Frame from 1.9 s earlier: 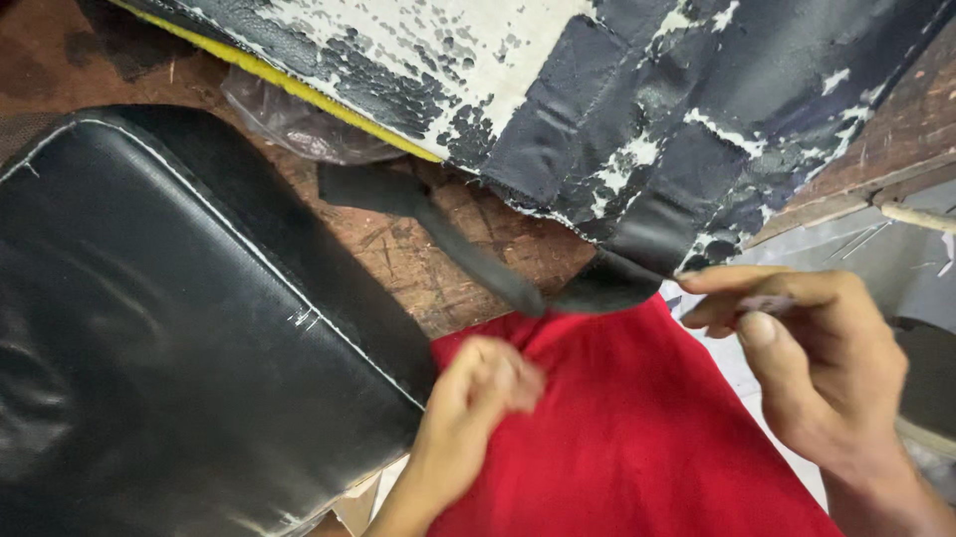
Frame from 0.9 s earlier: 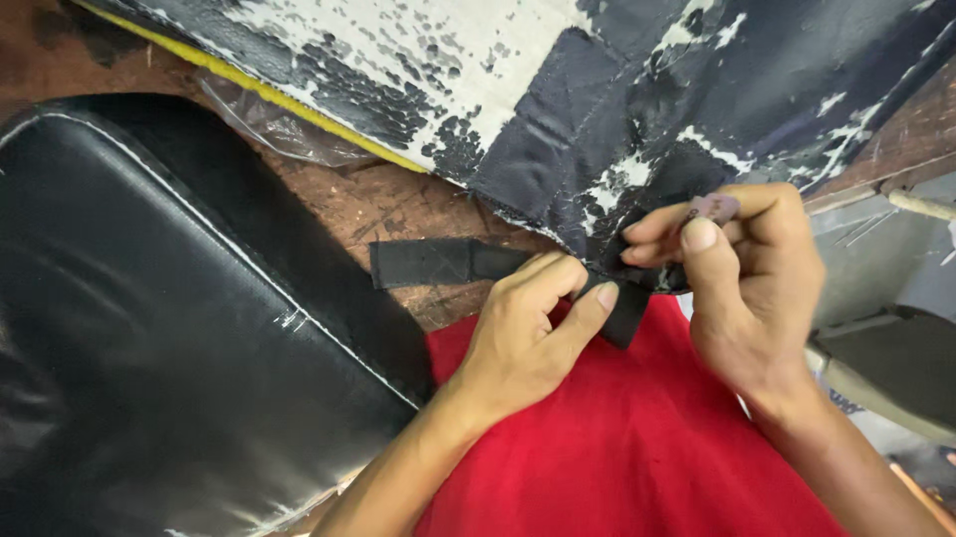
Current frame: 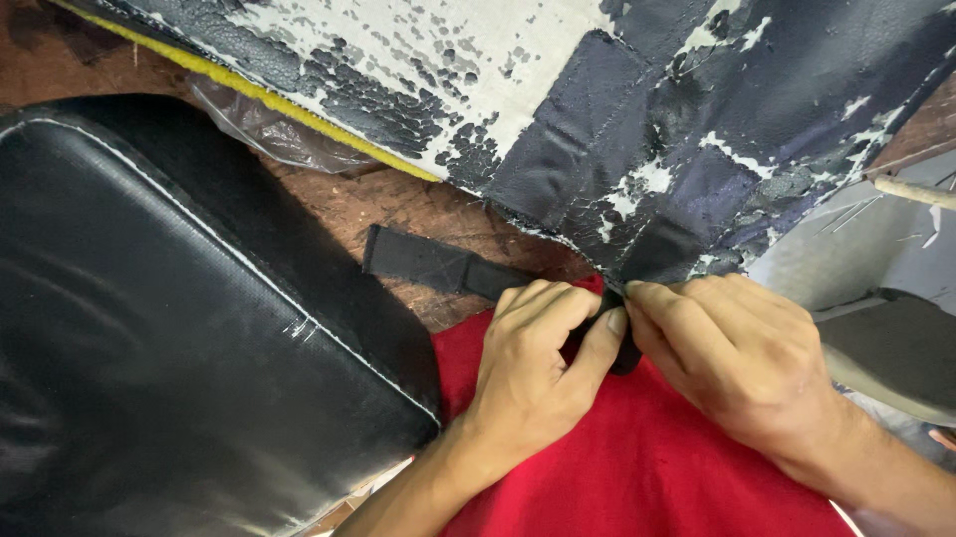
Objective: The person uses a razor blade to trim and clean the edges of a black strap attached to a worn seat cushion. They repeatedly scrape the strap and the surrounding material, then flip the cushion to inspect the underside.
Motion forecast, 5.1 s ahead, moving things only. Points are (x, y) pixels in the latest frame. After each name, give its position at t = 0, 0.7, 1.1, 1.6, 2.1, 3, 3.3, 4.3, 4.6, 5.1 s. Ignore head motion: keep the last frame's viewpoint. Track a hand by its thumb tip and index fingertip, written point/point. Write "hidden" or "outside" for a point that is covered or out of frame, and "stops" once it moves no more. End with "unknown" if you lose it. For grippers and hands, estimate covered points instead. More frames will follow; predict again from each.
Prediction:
razor blade: (618, 288) (615, 283) (614, 281) (610, 279) (611, 277) (613, 278) (613, 279) (632, 289) (745, 284) (717, 290)
worn peeling seat cover: (612, 127) (612, 127) (612, 127) (612, 127) (612, 127) (612, 127) (612, 127) (612, 127) (612, 127) (621, 109)
left hand: (616, 318)/(605, 320) (618, 322)/(610, 320) (613, 324)/(610, 313) (607, 322)/(607, 317) (608, 324)/(603, 317) (603, 321)/(598, 315) (603, 320)/(600, 316) (597, 320)/(593, 314) (614, 283)/(602, 292) (620, 290)/(607, 300)
right hand: (638, 317)/(640, 292) (643, 313)/(635, 287) (646, 319)/(636, 291) (629, 312)/(635, 296) (627, 308)/(630, 286) (627, 307)/(630, 291) (627, 311)/(629, 288) (654, 332)/(659, 307) (744, 300)/(775, 289) (746, 306)/(760, 292)

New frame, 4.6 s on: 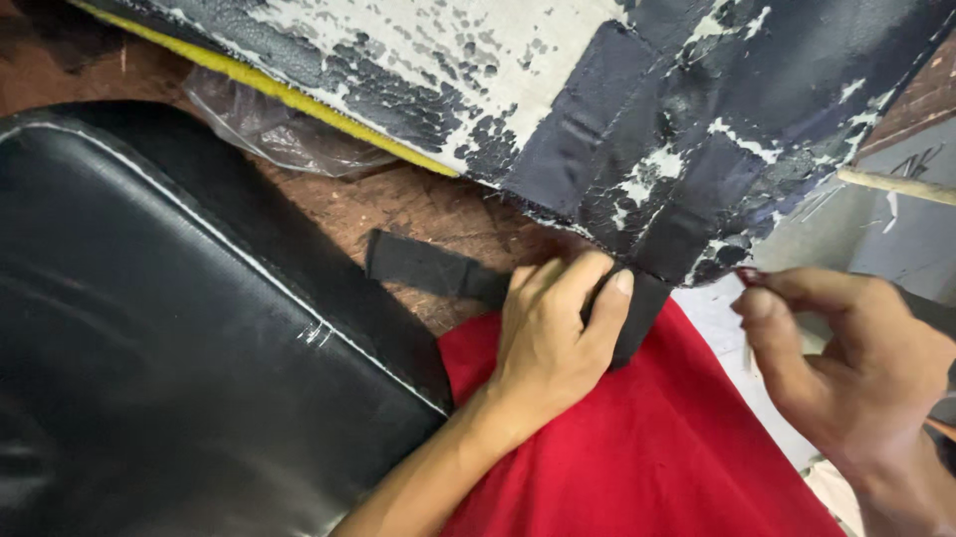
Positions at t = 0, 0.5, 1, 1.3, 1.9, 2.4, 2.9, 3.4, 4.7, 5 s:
razor blade: (748, 277) (723, 284) hidden hidden hidden hidden hidden (669, 298) (669, 301) (647, 301)
black strap: (583, 306) (599, 317) (598, 327) (597, 339) (599, 336) (641, 342) (628, 356) (622, 358) (629, 362) (625, 370)
worn peeling seat cover: (620, 113) (627, 112) (626, 116) (627, 110) (627, 102) (628, 90) (647, 96) (624, 122) (642, 127) (640, 131)
left hand: (626, 280)/(612, 290) (631, 287)/(616, 297) (642, 299)/(620, 323) (636, 313)/(605, 345) (625, 311)/(615, 328) (658, 326)/(648, 347) (657, 321)/(662, 311) (647, 341)/(641, 336) (663, 346)/(637, 373) (661, 351)/(644, 374)
right hand: (748, 293)/(778, 281) (750, 298)/(764, 284) (609, 153)/(618, 141) (575, 103)/(579, 90) (605, 90)/(606, 82) (593, 42)/(603, 29) unknown

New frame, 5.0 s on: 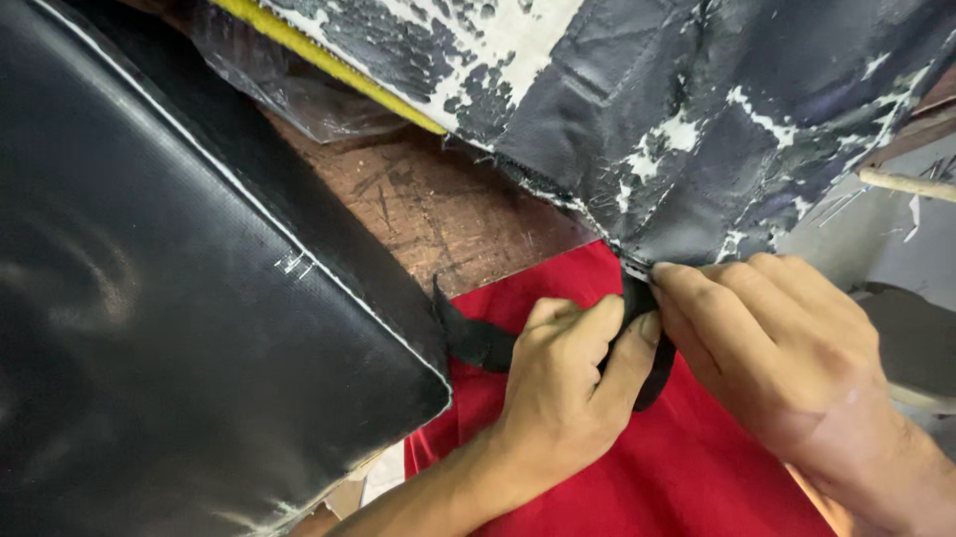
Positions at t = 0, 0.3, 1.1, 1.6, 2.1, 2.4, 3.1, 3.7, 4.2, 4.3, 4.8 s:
razor blade: (639, 268) (634, 271) (638, 276) (633, 271) (633, 269) (778, 263) (724, 210) (667, 155) (631, 123) (624, 120) (696, 117)
black strap: (612, 343) (614, 344) (612, 342) (610, 341) (616, 338) (635, 335) (632, 186) (642, 215) (641, 213) (645, 212) (661, 209)
worn peeling seat cover: (639, 78) (639, 78) (639, 78) (639, 78) (639, 78) (639, 78) outside outside outside stops
left hand: (651, 323)/(632, 349) (648, 328)/(634, 349) (645, 340)/(627, 366) (646, 343)/(632, 366) (646, 344)/(628, 366) (642, 321)/(613, 347) (618, 130)/(635, 157) (629, 169)/(660, 161) (638, 169)/(649, 180) (642, 166)/(648, 182) (649, 184)/(654, 185)
right hand: (672, 302)/(667, 274) (682, 323)/(665, 276) (679, 344)/(666, 281) (678, 343)/(659, 275) (680, 347)/(664, 280) (782, 272)/(803, 258) unknown

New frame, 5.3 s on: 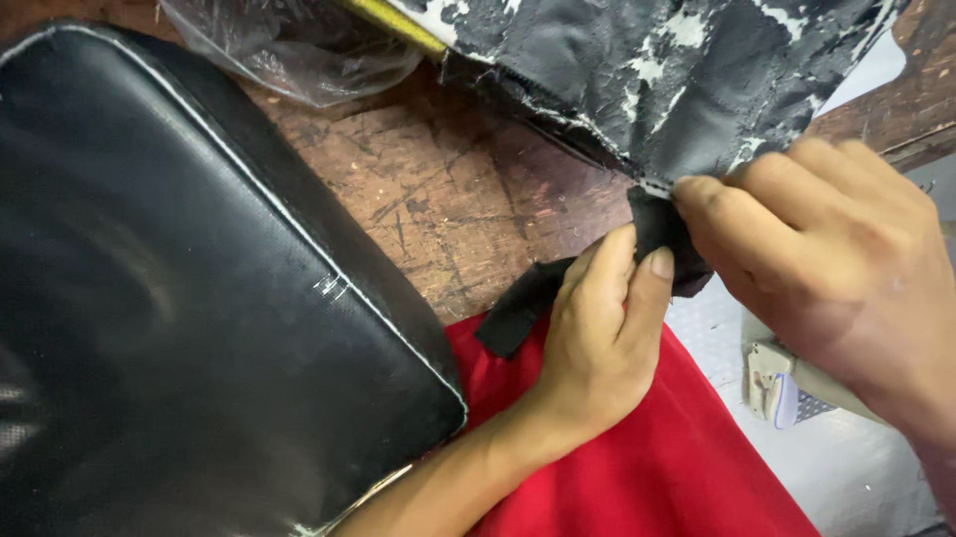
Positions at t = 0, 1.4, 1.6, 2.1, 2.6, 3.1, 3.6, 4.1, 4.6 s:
razor blade: (660, 188) (697, 181) (726, 155) (685, 164) (658, 199) (663, 204) (679, 200) (667, 202) (674, 199)
black strap: (663, 257) (672, 261) (671, 254) (680, 237) (678, 243) (684, 246) stops
left hand: (663, 254)/(657, 263) (649, 247)/(650, 266) (636, 177)/(650, 219) (642, 216)/(651, 238) stops
right hand: (705, 224)/(693, 196) (718, 203)/(730, 180) (734, 178)/(762, 151) (704, 176)/(720, 155) (719, 227)/(689, 184) (727, 238)/(692, 196) (770, 243)/(712, 183) (737, 233)/(701, 178) (744, 232)/(712, 183)

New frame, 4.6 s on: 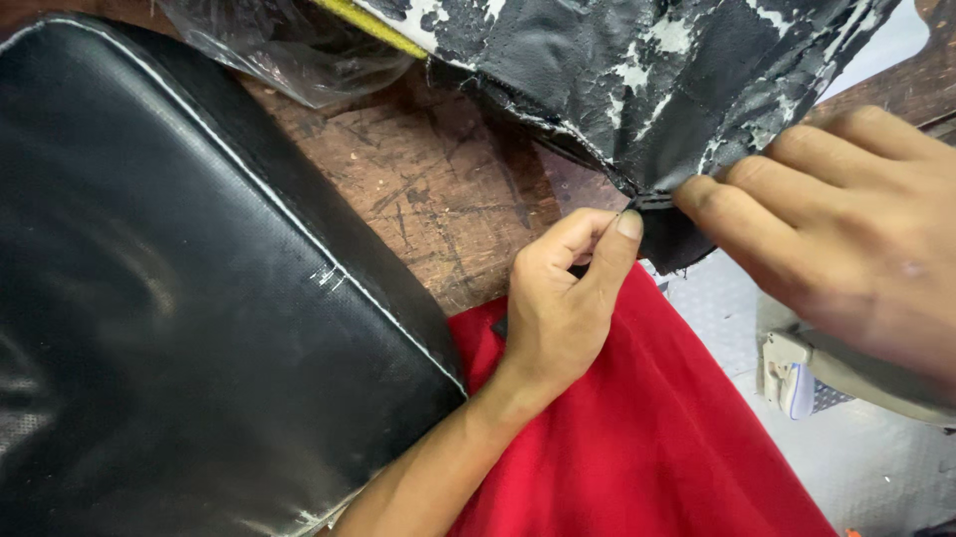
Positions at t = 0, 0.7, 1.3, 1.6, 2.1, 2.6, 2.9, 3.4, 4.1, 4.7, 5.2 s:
razor blade: (657, 198) (706, 197) (714, 247) (730, 180) (745, 171) (738, 156) (774, 143) (674, 217) (645, 224) (656, 227) (657, 227)
black strap: (669, 243) (669, 242) (619, 264) (622, 273) (616, 269) (619, 286) (626, 279) (604, 287) (622, 292) stops
worn peeling seat cover: (618, 63) (618, 63) (599, 72) (604, 67) (597, 70) (597, 67) (595, 66) (592, 72) (602, 68) stops
left hand: (630, 220)/(641, 239) (625, 219)/(631, 238) (622, 222)/(620, 219) (619, 231)/(622, 204) (613, 227)/(622, 200) (630, 248)/(641, 212) (638, 260)/(633, 229) (621, 266)/(609, 230) (638, 271)/(622, 220) (641, 274)/(632, 215) (638, 278)/(639, 210)
right hand: (725, 232)/(693, 182) (721, 217)/(742, 187) (711, 255)/(732, 243) (731, 188)/(751, 169) (755, 182)/(774, 165) (750, 170)/(764, 154) (781, 155)/(792, 145) (693, 230)/(708, 214) (690, 269)/(670, 219) (697, 271)/(679, 233) (689, 273)/(680, 234)

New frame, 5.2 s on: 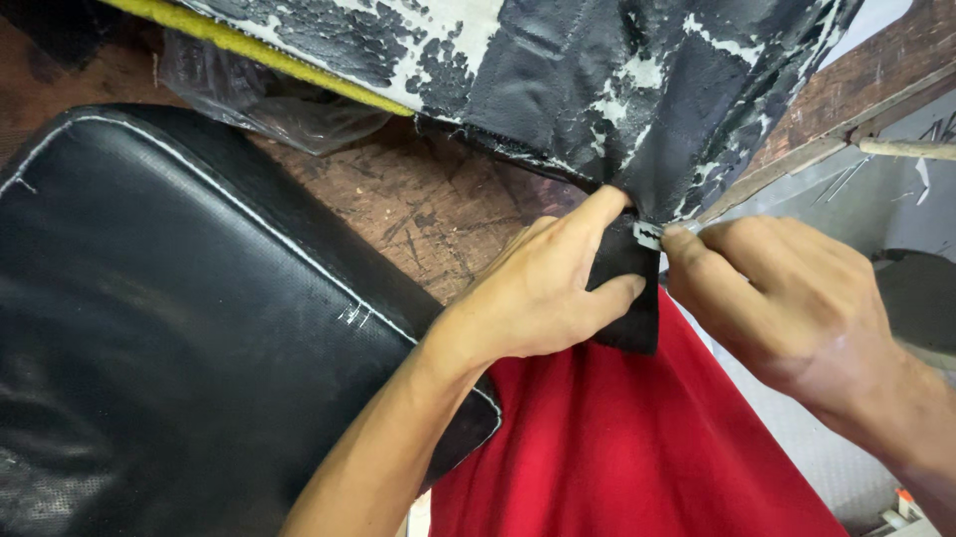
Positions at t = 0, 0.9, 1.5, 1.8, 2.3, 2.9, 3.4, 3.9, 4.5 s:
razor blade: (650, 236) (652, 239) (635, 236) (648, 237) (678, 247) (685, 239) (652, 242) (658, 245) (667, 247)
black strap: (624, 295) (625, 294) (627, 297) (631, 296) (628, 297) (633, 303) (641, 306) (645, 306) (651, 309)
left hand: (636, 284)/(632, 220) (638, 292)/(648, 211) (642, 295)/(632, 234) (644, 296)/(629, 239) (643, 290)/(639, 230) (645, 258)/(615, 259) (647, 258)/(618, 264) (650, 264)/(616, 262) (653, 271)/(622, 261)
right hand: (684, 275)/(671, 241) (685, 281)/(675, 248) (675, 273)/(660, 241) (678, 272)/(670, 240) (702, 280)/(700, 260) (705, 259)/(711, 245) (691, 276)/(681, 239) (700, 278)/(690, 249) (701, 283)/(692, 250)

